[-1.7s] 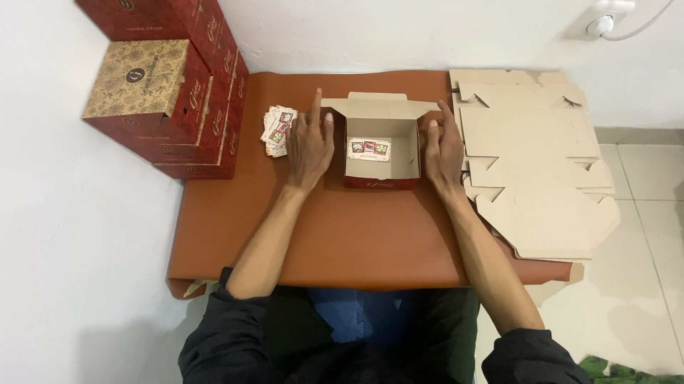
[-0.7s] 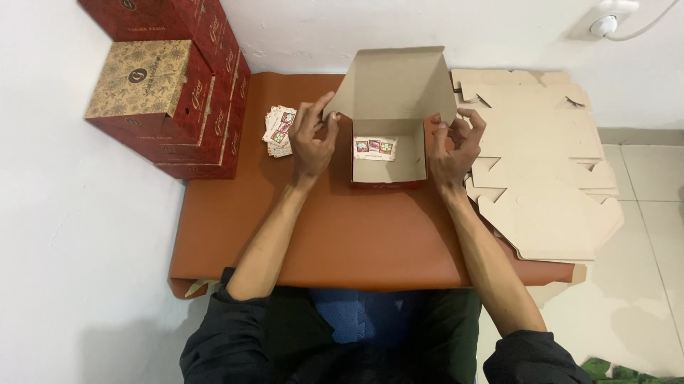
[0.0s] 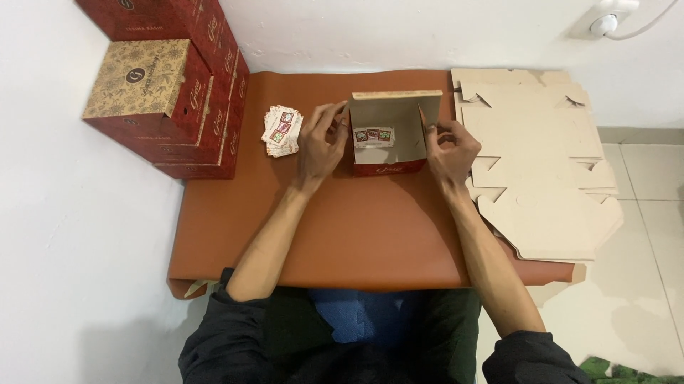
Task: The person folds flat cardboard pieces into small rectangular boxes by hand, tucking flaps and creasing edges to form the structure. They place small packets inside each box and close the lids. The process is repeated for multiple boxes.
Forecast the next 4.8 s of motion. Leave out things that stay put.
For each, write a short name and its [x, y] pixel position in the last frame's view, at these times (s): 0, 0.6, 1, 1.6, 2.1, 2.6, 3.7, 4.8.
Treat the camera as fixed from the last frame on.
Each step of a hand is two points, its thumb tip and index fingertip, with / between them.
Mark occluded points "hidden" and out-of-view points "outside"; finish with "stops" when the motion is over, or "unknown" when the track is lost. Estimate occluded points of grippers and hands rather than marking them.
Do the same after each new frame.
left hand: [342, 123]/[346, 104] [357, 127]/[355, 106] [356, 133]/[354, 111] [355, 143]/[355, 121] [354, 143]/[356, 122] [351, 149]/[355, 123] [368, 157]/[383, 141] [366, 155]/[383, 142]
right hand: [429, 126]/[430, 125] [427, 125]/[432, 111] [426, 133]/[427, 115] [425, 138]/[424, 134] [429, 143]/[423, 100] [415, 160]/[408, 124] [401, 147]/[394, 138] [399, 149]/[393, 138]

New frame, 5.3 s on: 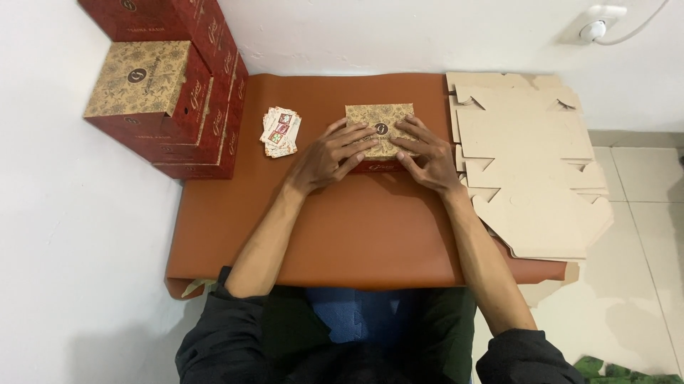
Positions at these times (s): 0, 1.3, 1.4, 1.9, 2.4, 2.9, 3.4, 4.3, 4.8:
red cardboard box with gold patterned lid: [381, 138] [381, 136] [380, 136] [371, 110] [110, 67] [110, 64] [106, 68] stops
left hand: [364, 155]/[379, 144] [371, 166]/[371, 115] [371, 174]/[356, 106] [367, 154]/[339, 93] [176, 102]/[40, 89] [164, 82]/[37, 75] [435, 148]/[440, 132] [478, 152]/[475, 157] [477, 104]/[482, 106]
right hand: [395, 152]/[389, 140] [408, 137]/[397, 123] [410, 136]/[400, 122] [416, 139]/[418, 102] [426, 133]/[439, 113] [418, 139]/[430, 118] [368, 172]/[373, 155] [376, 162]/[376, 139] [405, 155]/[403, 132]

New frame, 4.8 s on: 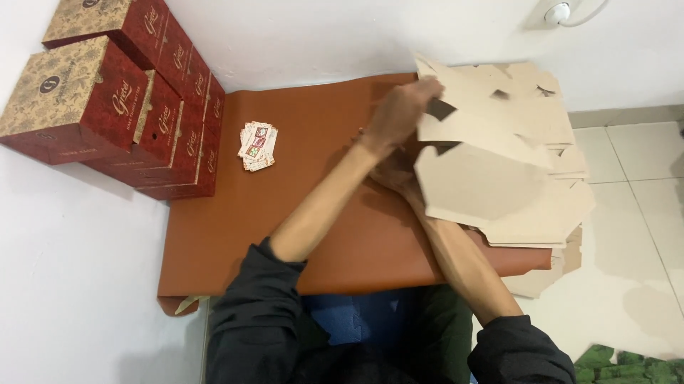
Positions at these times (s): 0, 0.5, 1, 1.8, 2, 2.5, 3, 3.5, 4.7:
flat die-cut cardboard box blank: [481, 144] [359, 127] [351, 141] [349, 139] stops
left hand: [434, 98]/[440, 100] [298, 122]/[304, 122] [341, 162]/[341, 140] [359, 180]/[356, 145] [354, 181]/[366, 165] [352, 180]/[364, 175] [351, 181]/[363, 175] [350, 182]/[363, 173] [320, 148]/[316, 156]
right hand: [374, 156]/[371, 133] [393, 147]/[394, 115] [423, 131]/[409, 117] [372, 149]/[366, 150] [373, 152]/[367, 148] [379, 166]/[374, 159] [379, 180]/[376, 170] [385, 187]/[379, 173] [385, 200]/[373, 183]

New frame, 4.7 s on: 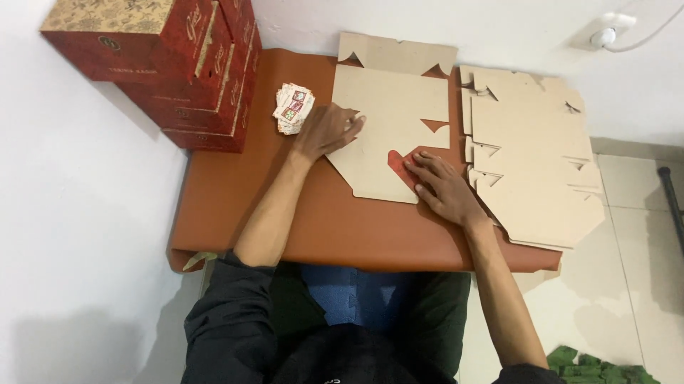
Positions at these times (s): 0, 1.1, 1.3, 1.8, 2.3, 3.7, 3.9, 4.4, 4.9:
left hand: [363, 123]/[353, 130] [372, 133]/[379, 134] [362, 134]/[367, 124] [359, 143]/[366, 127] [361, 162]/[371, 125] [383, 173]/[378, 157] [383, 170]/[379, 146] [359, 163]/[359, 150] [377, 206]/[383, 168]
right hand: [415, 186]/[405, 167] [379, 164]/[407, 164] [380, 163]/[409, 164] [378, 162]/[408, 163] [378, 163]/[408, 163] [381, 158]/[391, 153] [393, 155]/[406, 152] [441, 147]/[430, 150] [413, 164]/[408, 160]

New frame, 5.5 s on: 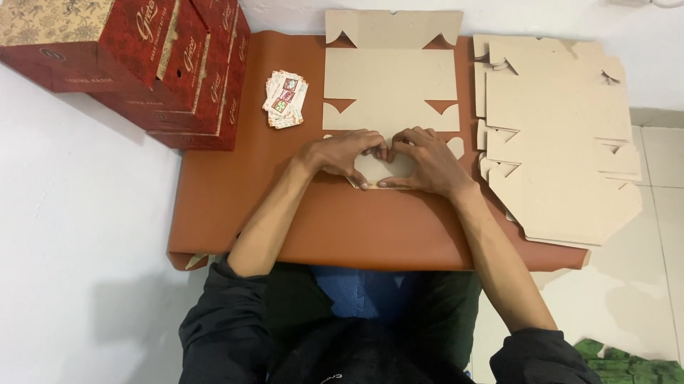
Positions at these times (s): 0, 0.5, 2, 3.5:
left hand: [365, 191]/[379, 160] [364, 193]/[379, 157] [388, 153]/[393, 122] [389, 151]/[396, 122]
right hand: [380, 187]/[391, 161] [377, 190]/[390, 161] [413, 127]/[441, 107] [429, 120]/[418, 117]

